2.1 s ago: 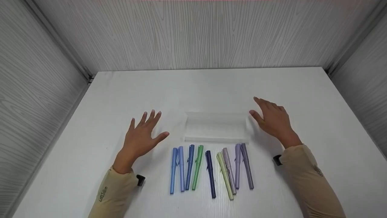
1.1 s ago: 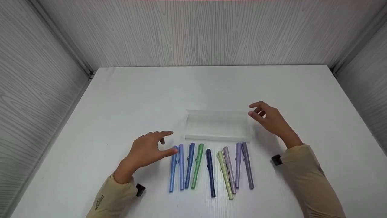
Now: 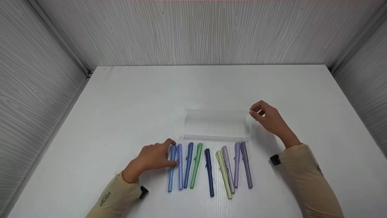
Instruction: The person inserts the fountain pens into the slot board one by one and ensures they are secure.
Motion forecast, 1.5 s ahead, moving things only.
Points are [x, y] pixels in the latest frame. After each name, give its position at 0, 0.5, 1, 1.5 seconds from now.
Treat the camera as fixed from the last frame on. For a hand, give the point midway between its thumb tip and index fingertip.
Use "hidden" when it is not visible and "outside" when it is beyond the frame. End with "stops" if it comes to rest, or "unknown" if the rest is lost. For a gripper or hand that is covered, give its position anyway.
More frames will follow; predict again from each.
sky blue fountain pen: [172, 168] [169, 168] [168, 162] [171, 146]
left hand: [174, 152] [173, 152] [170, 143] [171, 128]

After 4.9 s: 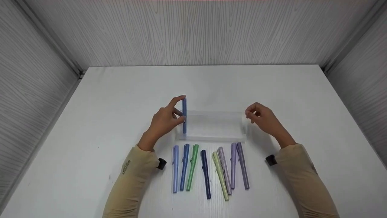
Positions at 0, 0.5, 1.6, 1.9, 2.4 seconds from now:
left hand: [183, 104] [176, 109] [172, 137] [170, 146] [170, 153]

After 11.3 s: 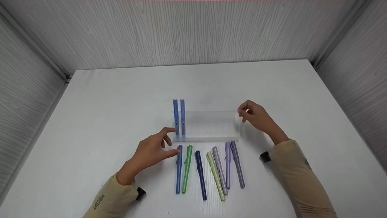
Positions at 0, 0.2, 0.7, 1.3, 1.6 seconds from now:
left hand: [177, 138] [176, 145] [177, 153] stops

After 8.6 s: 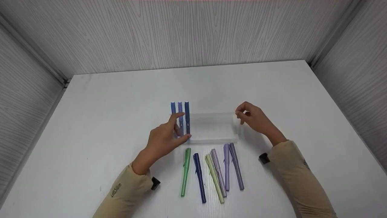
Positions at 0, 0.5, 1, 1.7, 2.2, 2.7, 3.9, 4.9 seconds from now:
green fountain pen: [186, 172] [186, 172] [186, 172] [186, 172] [186, 172] [185, 171] [182, 169] [186, 150]
left hand: [185, 123] [186, 139] [184, 152] [184, 156] [184, 155] [182, 154] [182, 151] [183, 132]

